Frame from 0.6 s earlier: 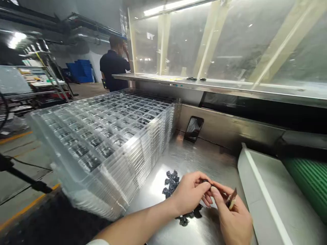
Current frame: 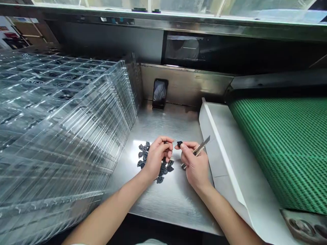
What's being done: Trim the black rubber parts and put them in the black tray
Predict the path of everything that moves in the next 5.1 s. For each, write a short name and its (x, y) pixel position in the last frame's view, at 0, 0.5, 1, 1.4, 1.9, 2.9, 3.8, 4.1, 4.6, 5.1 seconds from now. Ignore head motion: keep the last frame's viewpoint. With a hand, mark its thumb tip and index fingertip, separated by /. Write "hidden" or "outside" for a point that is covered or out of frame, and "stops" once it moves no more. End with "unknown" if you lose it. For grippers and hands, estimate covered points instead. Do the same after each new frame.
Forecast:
metal trimming knife: (197, 151) (194, 151) (193, 148) (178, 146) (177, 146) (178, 145) (189, 150) (189, 153) (180, 154) (172, 154)
small black rubber part: (180, 144) (178, 147) (175, 144) (173, 142) (172, 141) (171, 142) (176, 145) (177, 146) hidden hidden
left hand: (171, 144)/(173, 142) (177, 146)/(182, 143) (177, 144)/(180, 142) (173, 142)/(177, 138) (172, 141)/(176, 138) (172, 141)/(176, 138) (176, 145)/(181, 142) (180, 147)/(182, 144) (167, 138)/(170, 140) (169, 140)/(173, 144)
right hand: (182, 143)/(182, 145) (182, 145)/(181, 150) (183, 144)/(179, 149) (178, 147)/(176, 153) (178, 147)/(178, 155) (178, 147)/(178, 155) (180, 146)/(178, 151) (182, 147)/(180, 154) (175, 150)/(173, 146) (174, 154)/(170, 149)

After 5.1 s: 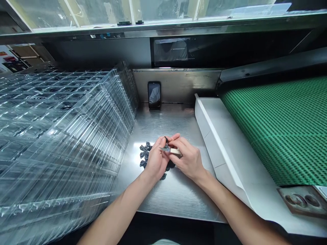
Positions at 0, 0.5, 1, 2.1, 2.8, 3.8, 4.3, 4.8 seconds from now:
metal trimming knife: (171, 150) (176, 150) (188, 141) (191, 141) (179, 139) (176, 141) (177, 141) (183, 138)
small black rubber part: (167, 140) (169, 142) (175, 141) (175, 143) (170, 140) stops
left hand: (167, 137)/(170, 141) (169, 138)/(172, 141) (173, 141)/(176, 137) (174, 142)/(180, 140) (171, 140)/(175, 135) stops
right hand: (173, 150)/(168, 146) (175, 146)/(171, 150) (179, 138)/(179, 147) (178, 142)/(179, 149) (181, 141)/(178, 148) (176, 143)/(178, 151) (176, 143)/(178, 152) (181, 141)/(178, 146)

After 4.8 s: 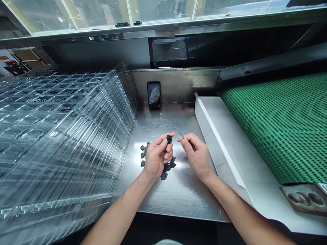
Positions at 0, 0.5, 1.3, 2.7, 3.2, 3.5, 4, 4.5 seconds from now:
metal trimming knife: (183, 137) (187, 146) (187, 141) hidden hidden (176, 147) (184, 144) (184, 145)
small black rubber part: (169, 139) (175, 142) (173, 141) outside hidden hidden hidden hidden
left hand: (169, 139)/(174, 134) (175, 142)/(180, 139) (172, 141)/(177, 138) outside (11, 93)/(34, 92) unknown
right hand: (180, 140)/(178, 146) (180, 142)/(182, 152) (180, 140)/(178, 145) unknown

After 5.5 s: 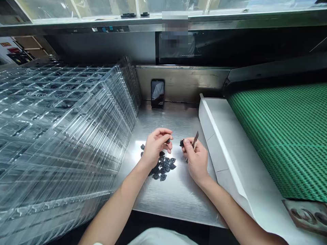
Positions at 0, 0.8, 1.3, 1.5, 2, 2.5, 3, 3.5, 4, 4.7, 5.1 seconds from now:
metal trimming knife: (193, 144) (195, 145) (187, 140) (181, 141) (179, 141) (179, 142) (179, 142) (184, 139) (196, 144) (193, 143) (182, 151)
small black rubber part: (182, 143) (183, 143) (175, 136) (177, 137) (176, 136) (177, 137) (177, 137) (177, 136) (182, 141) (180, 140) (163, 139)
left hand: (174, 134)/(173, 134) (185, 142)/(186, 141) (179, 138)/(180, 132) (179, 138)/(180, 131) (178, 138)/(179, 131) (179, 139)/(180, 132) (179, 138)/(181, 132) (179, 138)/(181, 132) (182, 142)/(186, 137) (181, 140)/(182, 138) (164, 132)/(163, 134)
right hand: (185, 139)/(183, 144) (185, 142)/(183, 145) (186, 141)/(179, 145) (183, 143)/(177, 149) (181, 143)/(178, 150) (181, 143)/(178, 150) (182, 143)/(178, 150) (186, 141)/(181, 148) (187, 140)/(185, 147) (186, 140)/(184, 146) (174, 148)/(173, 145)

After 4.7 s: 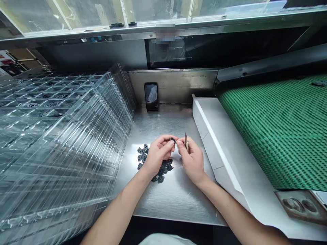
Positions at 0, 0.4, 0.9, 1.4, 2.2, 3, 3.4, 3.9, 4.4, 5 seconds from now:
metal trimming knife: (186, 143) (177, 152) (178, 147) (180, 145) (182, 149) (185, 144) (173, 144) stops
small black rubber part: (174, 141) (158, 142) hidden hidden hidden hidden hidden hidden hidden hidden
left hand: (175, 141)/(176, 139) (158, 134)/(157, 136) (164, 137)/(165, 139) (164, 137)/(164, 138) (173, 145)/(176, 143) (172, 141)/(178, 139) (167, 137)/(171, 133) stops
right hand: (179, 141)/(179, 147) (169, 149)/(168, 146) (168, 147)/(169, 147) (172, 144)/(173, 150) (176, 143)/(177, 151) (175, 142)/(178, 152) (174, 144)/(172, 152) stops

